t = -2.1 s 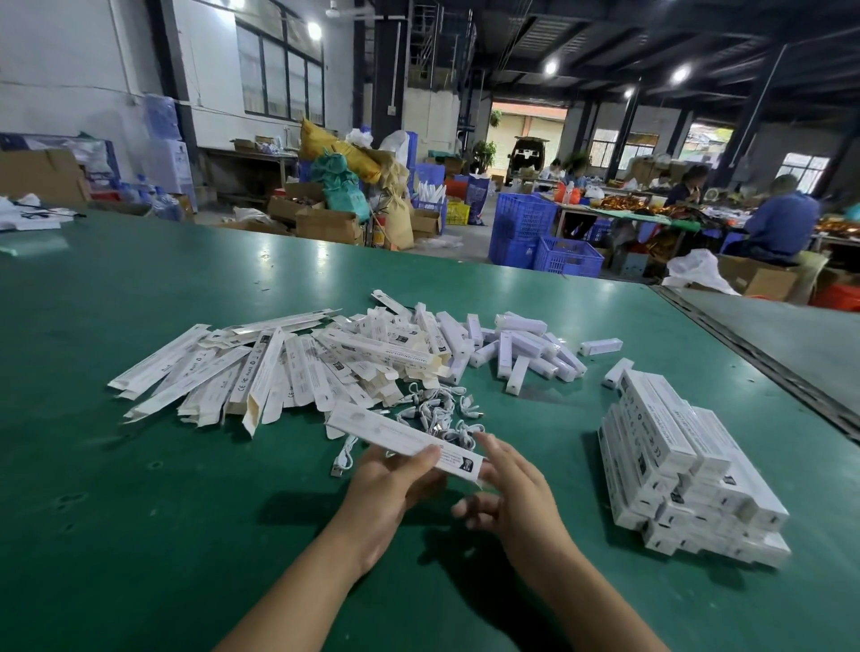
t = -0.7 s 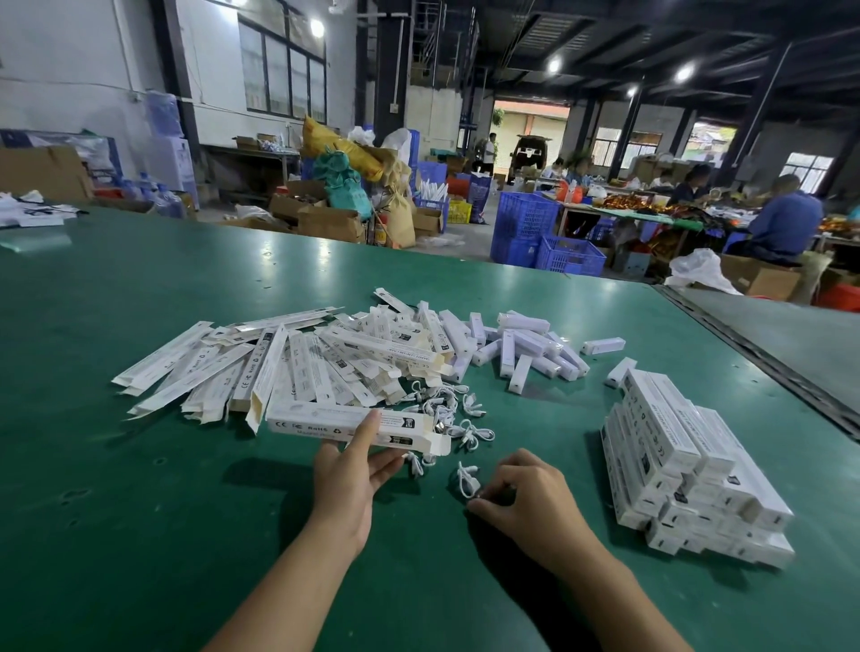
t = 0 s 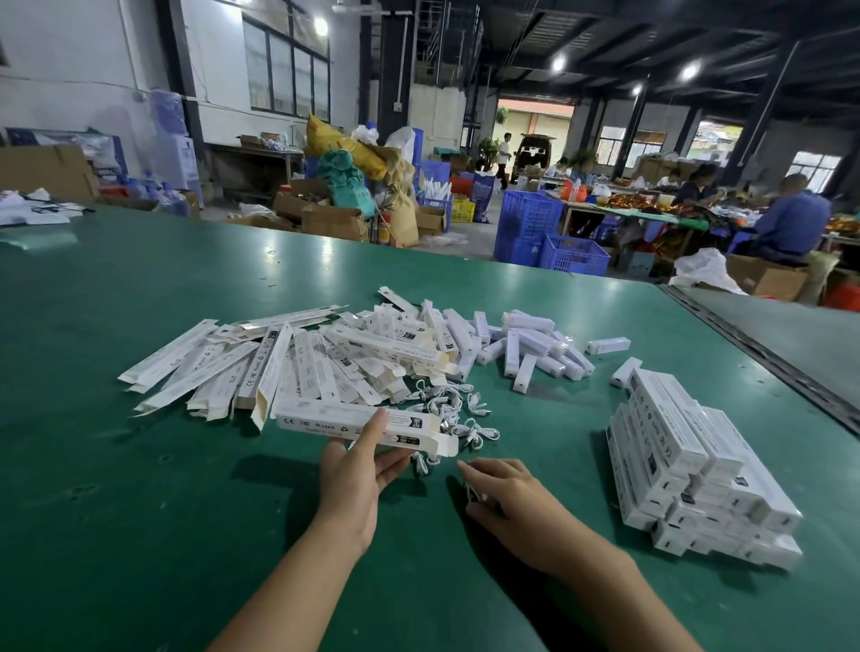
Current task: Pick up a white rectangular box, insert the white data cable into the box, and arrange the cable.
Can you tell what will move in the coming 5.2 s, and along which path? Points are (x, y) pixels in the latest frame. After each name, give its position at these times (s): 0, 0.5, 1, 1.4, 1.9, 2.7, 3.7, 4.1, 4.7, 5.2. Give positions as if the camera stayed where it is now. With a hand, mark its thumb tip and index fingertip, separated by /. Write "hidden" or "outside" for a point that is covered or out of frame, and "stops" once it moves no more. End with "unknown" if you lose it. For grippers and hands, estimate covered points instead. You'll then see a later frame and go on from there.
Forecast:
long white printed box: (363, 425) (382, 428) (395, 429) (400, 429) (397, 423) (383, 420) (435, 436) stops
coiled white data cable: (473, 493) (472, 466) hidden hidden hidden hidden hidden hidden hidden hidden
left hand: (387, 413)/(380, 420) (408, 424)/(403, 420) (420, 426)/(419, 421) (428, 431)/(425, 427) (420, 429)/(417, 423) (408, 424)/(408, 422) (471, 456)/(447, 414) (481, 481)/(461, 434) (475, 479)/(459, 440) (470, 481)/(459, 442)
right hand: (466, 500)/(451, 451) (467, 477)/(464, 456) (468, 475)/(476, 473) (472, 468)/(481, 475) (461, 490)/(466, 484) (455, 485)/(447, 465) (470, 468)/(485, 485) (469, 471)/(485, 484) (469, 469)/(475, 486) (468, 474)/(472, 487)

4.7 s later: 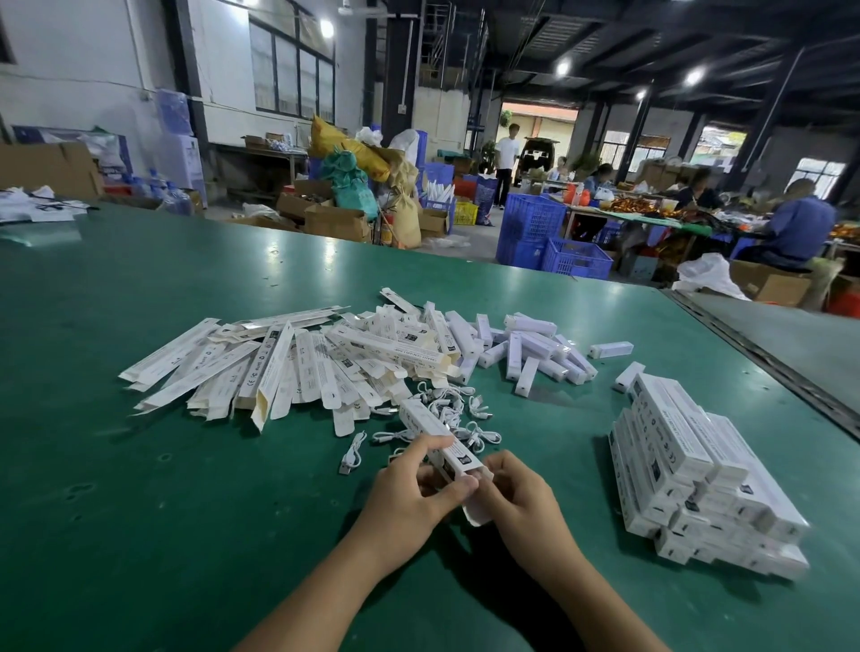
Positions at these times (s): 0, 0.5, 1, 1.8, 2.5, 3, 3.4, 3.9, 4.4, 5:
left hand: (477, 483)/(461, 443) (471, 484)/(460, 445) (472, 471)/(461, 432) (463, 460)/(450, 427) (458, 456)/(454, 429) (450, 440)/(454, 433) (449, 448)/(453, 435) (457, 448)/(454, 438) (469, 468)/(458, 449) (463, 445)/(457, 459)
right hand: (470, 473)/(476, 489) (469, 477)/(473, 491) (472, 465)/(481, 473) (472, 494)/(456, 472) (466, 474)/(470, 451) (463, 473)/(463, 450) (469, 473)/(457, 457) (472, 471)/(464, 467) (466, 479)/(468, 476) (456, 484)/(457, 479)

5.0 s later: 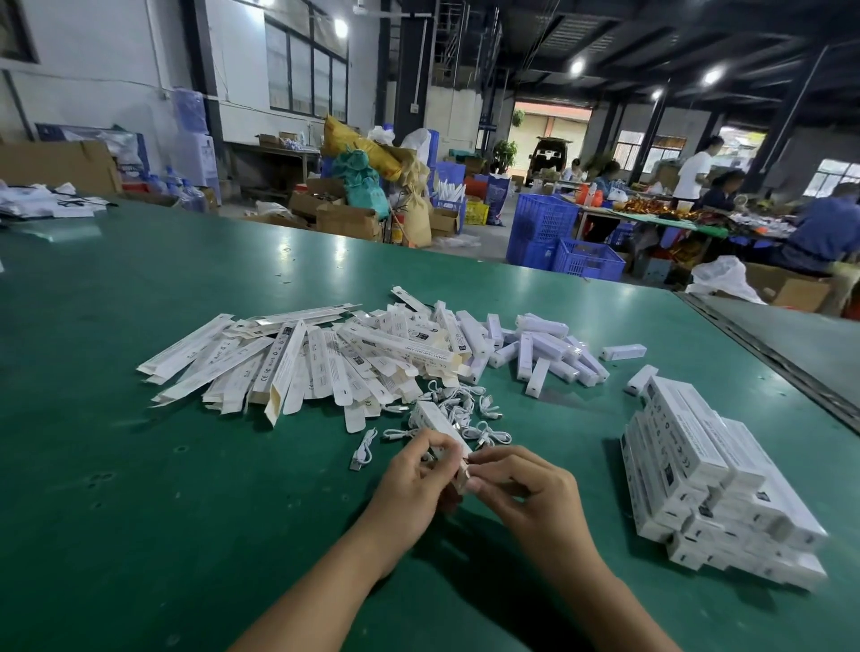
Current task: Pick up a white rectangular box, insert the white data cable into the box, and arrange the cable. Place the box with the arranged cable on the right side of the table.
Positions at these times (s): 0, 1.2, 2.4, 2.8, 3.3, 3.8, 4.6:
long white printed box: (441, 433) (461, 402) (775, 427) (740, 436) stops
left hand: (474, 444)/(468, 458) (464, 442)/(464, 421) (437, 453)/(446, 450) (434, 453)/(443, 451) (437, 466)/(447, 475) (376, 415)/(356, 382) (422, 398)/(410, 383)
right hand: (467, 483)/(468, 477) (490, 471)/(497, 455) (802, 469)/(821, 474) (774, 469)/(769, 466) (611, 460)/(614, 458) (479, 515)/(485, 476) (474, 482)/(490, 447)

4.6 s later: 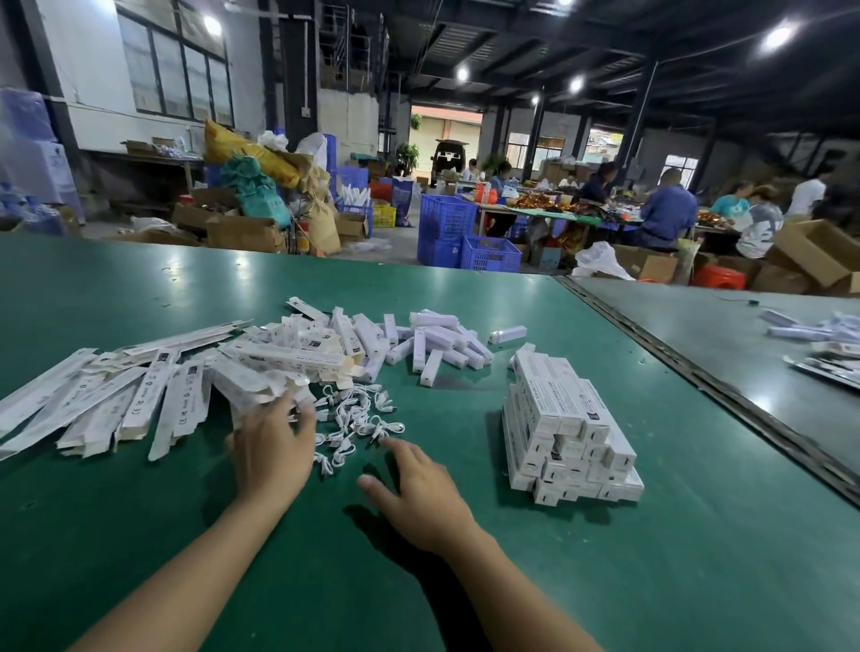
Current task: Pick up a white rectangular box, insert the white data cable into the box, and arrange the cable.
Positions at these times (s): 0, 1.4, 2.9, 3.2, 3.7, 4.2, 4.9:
long white printed box: (250, 383) (325, 439) (368, 419) (377, 415) (387, 423) (360, 416) (360, 414)
left hand: (308, 404)/(297, 392) (323, 414)/(331, 402) (386, 456)/(378, 411) (395, 467)/(387, 424) (394, 466)/(402, 422) (391, 467)/(393, 442) (378, 454)/(387, 443)
right hand: (362, 474)/(380, 439) (375, 476)/(376, 480) (405, 449)/(380, 444) (396, 461)/(397, 453) (410, 464)/(405, 436) (397, 463)/(395, 449) (381, 467)/(379, 454)

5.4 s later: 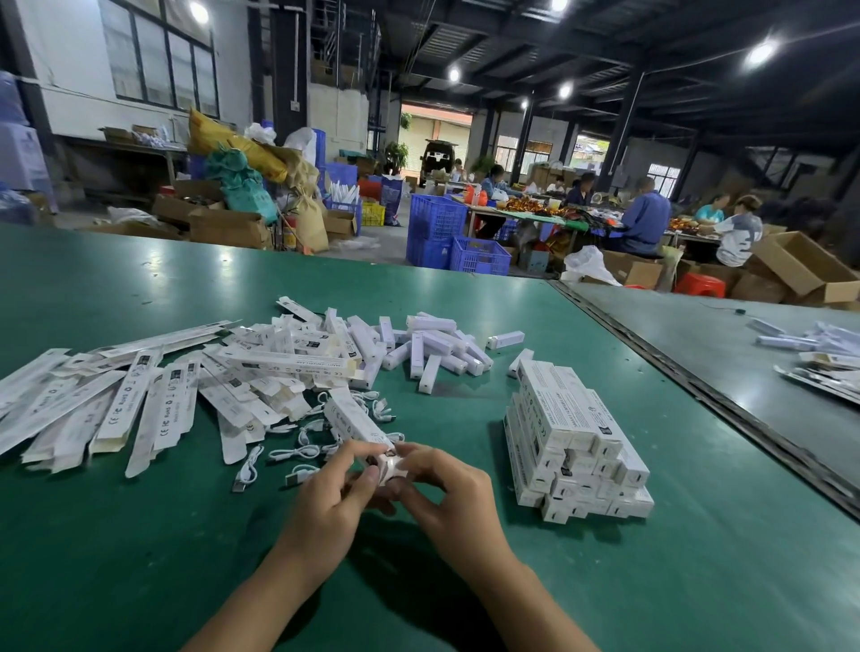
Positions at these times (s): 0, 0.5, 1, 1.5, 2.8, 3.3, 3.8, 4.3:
long white printed box: (359, 428) (373, 428) (402, 437) (355, 443) (302, 443) (306, 441) (302, 438) (294, 439)
small white plastic bar: (429, 374) (429, 374) (429, 374) (429, 374) (429, 374) (435, 372) (433, 379) (418, 438)
left hand: (374, 471)/(392, 456) (397, 484)/(401, 461) (393, 481)/(395, 461) (367, 483)/(377, 453) (342, 444)/(338, 448) (345, 444)/(339, 447) (339, 438)/(337, 437) (330, 438)/(333, 439)
right hand: (392, 481)/(398, 470) (394, 483)/(404, 466) (426, 475)/(419, 439) (386, 501)/(385, 482) (404, 405)/(416, 378) (419, 404)/(428, 396) (422, 404)/(434, 394) (445, 457)/(445, 453)

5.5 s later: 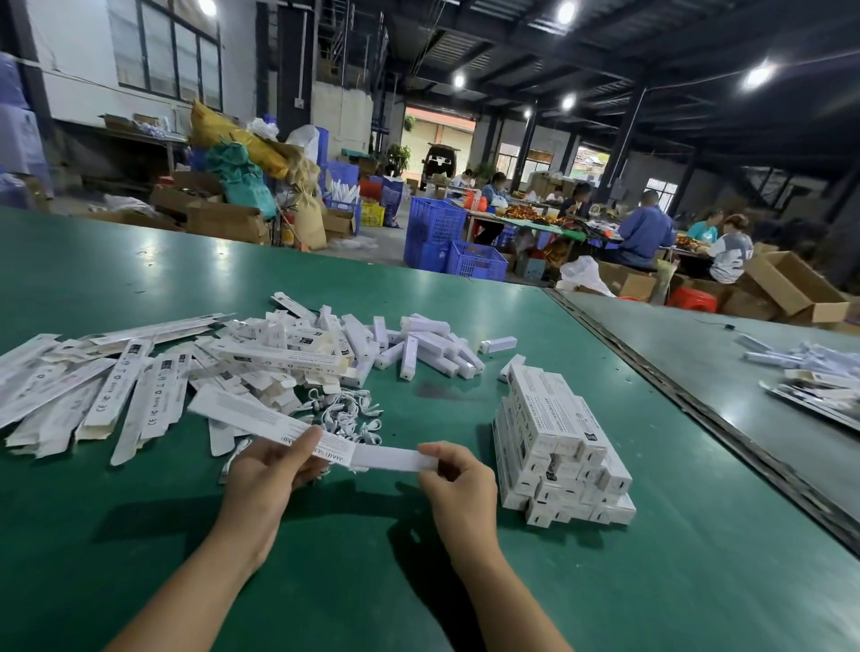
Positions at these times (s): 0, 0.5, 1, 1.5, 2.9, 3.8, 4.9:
long white printed box: (273, 425) (255, 420) (256, 420) (279, 429) (242, 429) (250, 428) (255, 428)
small white plastic bar: (394, 458) (381, 453) (374, 457) (376, 452) hidden hidden hidden
coiled white data cable: hidden hidden hidden hidden (376, 454) (381, 494) (382, 496)
coiled white data cable: hidden hidden hidden hidden (391, 440) (398, 481) (418, 475)
left hand: (314, 435)/(315, 439) (298, 427)/(296, 434) (293, 421)/(289, 435) (327, 435)/(325, 434) (280, 415)/(293, 438) (289, 415)/(295, 431) (292, 417)/(300, 439)
right hand: (423, 478)/(414, 454) (415, 477)/(405, 456) (406, 481)/(406, 458) (382, 475)/(396, 448) (379, 459)/(402, 461) (389, 481)/(383, 470) (425, 465)/(415, 456)

